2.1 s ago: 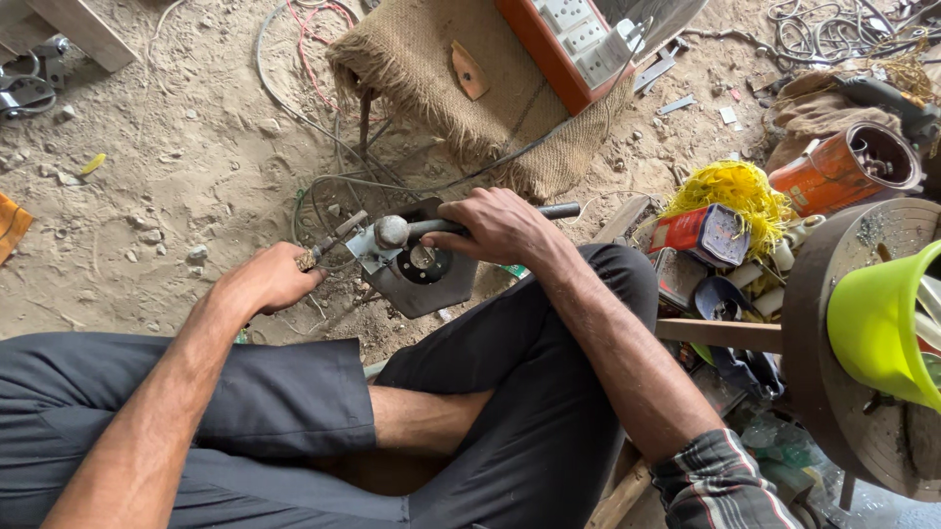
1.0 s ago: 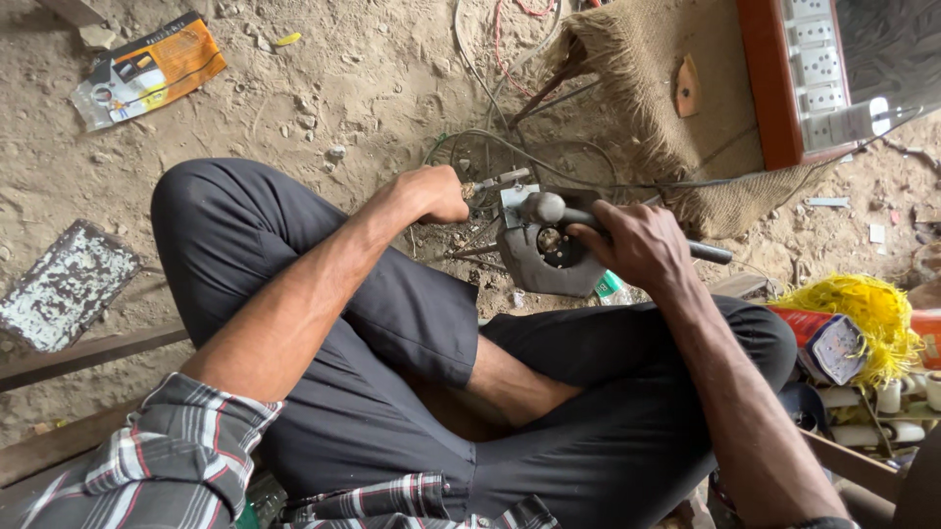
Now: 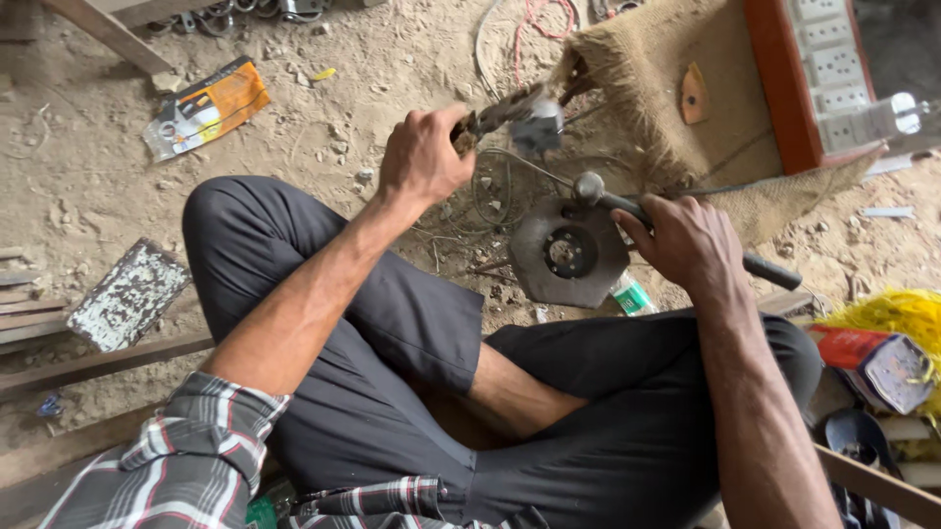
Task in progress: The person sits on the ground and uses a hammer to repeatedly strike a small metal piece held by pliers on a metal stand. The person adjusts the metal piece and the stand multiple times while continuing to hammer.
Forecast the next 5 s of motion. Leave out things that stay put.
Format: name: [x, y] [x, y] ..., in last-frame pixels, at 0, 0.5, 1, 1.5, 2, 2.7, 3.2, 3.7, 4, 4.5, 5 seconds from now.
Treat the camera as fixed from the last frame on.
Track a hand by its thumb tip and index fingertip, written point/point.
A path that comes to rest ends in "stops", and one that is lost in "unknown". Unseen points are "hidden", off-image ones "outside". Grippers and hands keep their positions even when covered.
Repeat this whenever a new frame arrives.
hammer with metal handle: [644, 216] [665, 226] [666, 235] [665, 252] [666, 231] [635, 217] [625, 244] [633, 237] [632, 237] [629, 243] [628, 245]
pliers with dark handles: [482, 123] [500, 202] [471, 209] [457, 212] [449, 214] hidden hidden [448, 223] [442, 215] [446, 218] [449, 222]
shiny metal ring clamp: [537, 126] [589, 213] [492, 210] outside hidden hidden hidden hidden hidden hidden hidden
left hand: [469, 136]/[457, 144] [510, 139]/[480, 151] [446, 211]/[437, 212] [482, 105]/[470, 103] [480, 203]/[467, 203] [477, 220]/[463, 224] [473, 217]/[458, 223] [471, 212]/[459, 204] [454, 221]/[454, 198] [462, 228]/[459, 205] [460, 242]/[465, 216]
right hand: [616, 214]/[647, 222] [639, 223]/[664, 226] [636, 232]/[658, 240] [638, 240]/[657, 239] [639, 228]/[654, 235] [611, 215]/[637, 220] [606, 244]/[627, 255] [607, 237]/[629, 240] [610, 239]/[633, 248] [614, 247]/[637, 255] [613, 249]/[640, 258]

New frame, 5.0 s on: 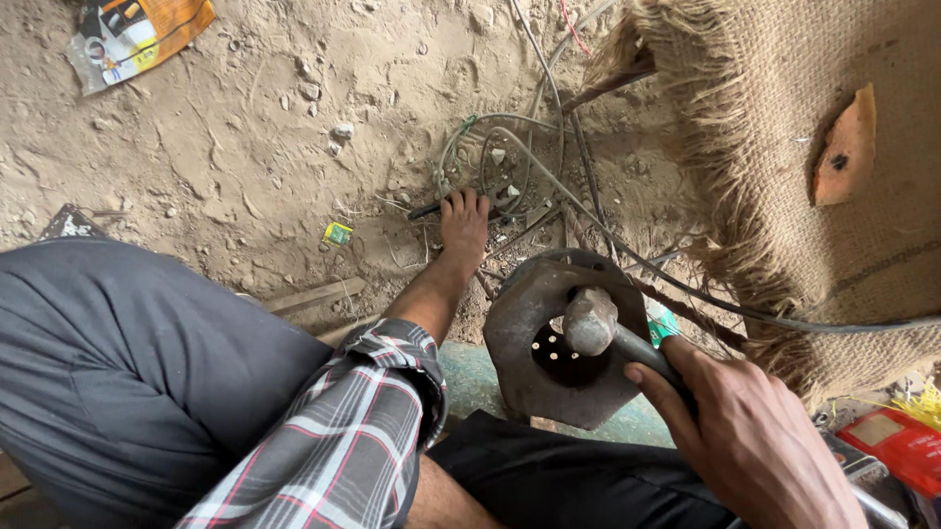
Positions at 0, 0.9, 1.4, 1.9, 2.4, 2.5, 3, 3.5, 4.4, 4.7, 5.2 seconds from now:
hammer with metal handle: [665, 369] [852, 397] [759, 373] [697, 386] [693, 367] [697, 368] [716, 380] [686, 351] [713, 344] [669, 321] [644, 305]
pliers with dark handles: [456, 207] [563, 144] [487, 261] [496, 257] [495, 265] [488, 272] [470, 233] [473, 221] [474, 207] [470, 183] [476, 180]
left hand: [467, 233]/[477, 200] [541, 186]/[592, 66] [439, 303]/[510, 253] [427, 271]/[495, 246] [436, 284]/[477, 258] [447, 291]/[487, 260] [455, 232]/[461, 238] [459, 222]/[465, 212] [470, 240]/[462, 173] [466, 223]/[456, 163] [463, 222]/[452, 153]
right hand: [639, 377]/[678, 389] [784, 395]/[841, 405] [718, 373]/[743, 382] [643, 389]/[688, 388] [653, 376]/[693, 375] [650, 377]/[692, 377] [675, 386]/[692, 355] [656, 358]/[676, 360] [675, 347]/[697, 355] [602, 346]/[646, 322] [599, 321]/[616, 296]

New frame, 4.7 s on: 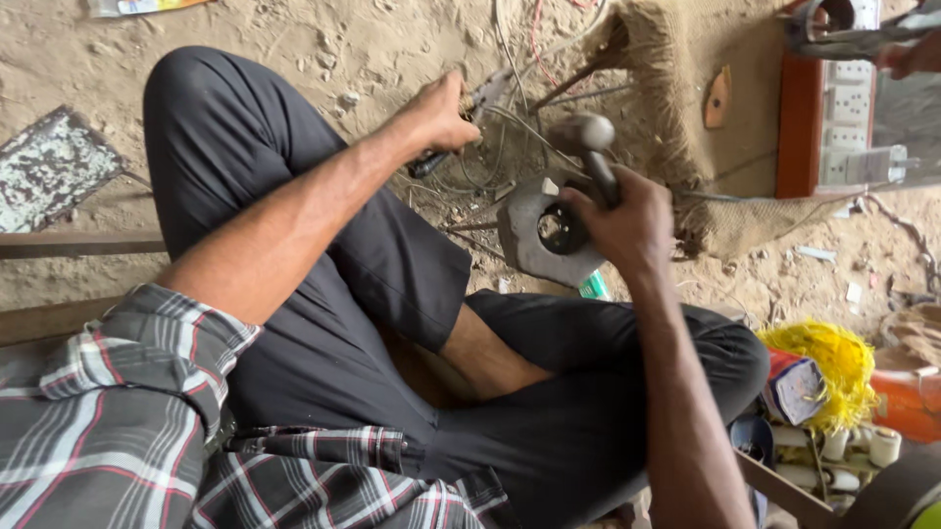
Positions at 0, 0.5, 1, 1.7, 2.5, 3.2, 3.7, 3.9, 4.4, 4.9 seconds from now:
hammer with metal handle: [606, 179] [588, 182] [568, 202] [568, 202] [624, 213] [610, 212] [604, 223] [608, 219] [578, 189] [617, 176]
left hand: [464, 139]/[456, 101] [462, 137]/[455, 92] [466, 135]/[458, 89] [457, 134]/[450, 82] [451, 145]/[444, 98] [449, 150]/[443, 108] [450, 149]/[442, 107] [450, 149]/[443, 105] [452, 143]/[444, 105] [442, 138]/[439, 102]
right hand: [567, 198]/[591, 189] [561, 193]/[569, 181] [549, 202]/[555, 195] [539, 210]/[553, 183] [606, 203]/[613, 209] [595, 200]/[614, 221] [585, 217]/[602, 229] [592, 209]/[609, 230] [545, 206]/[561, 178] [590, 189]/[597, 181]

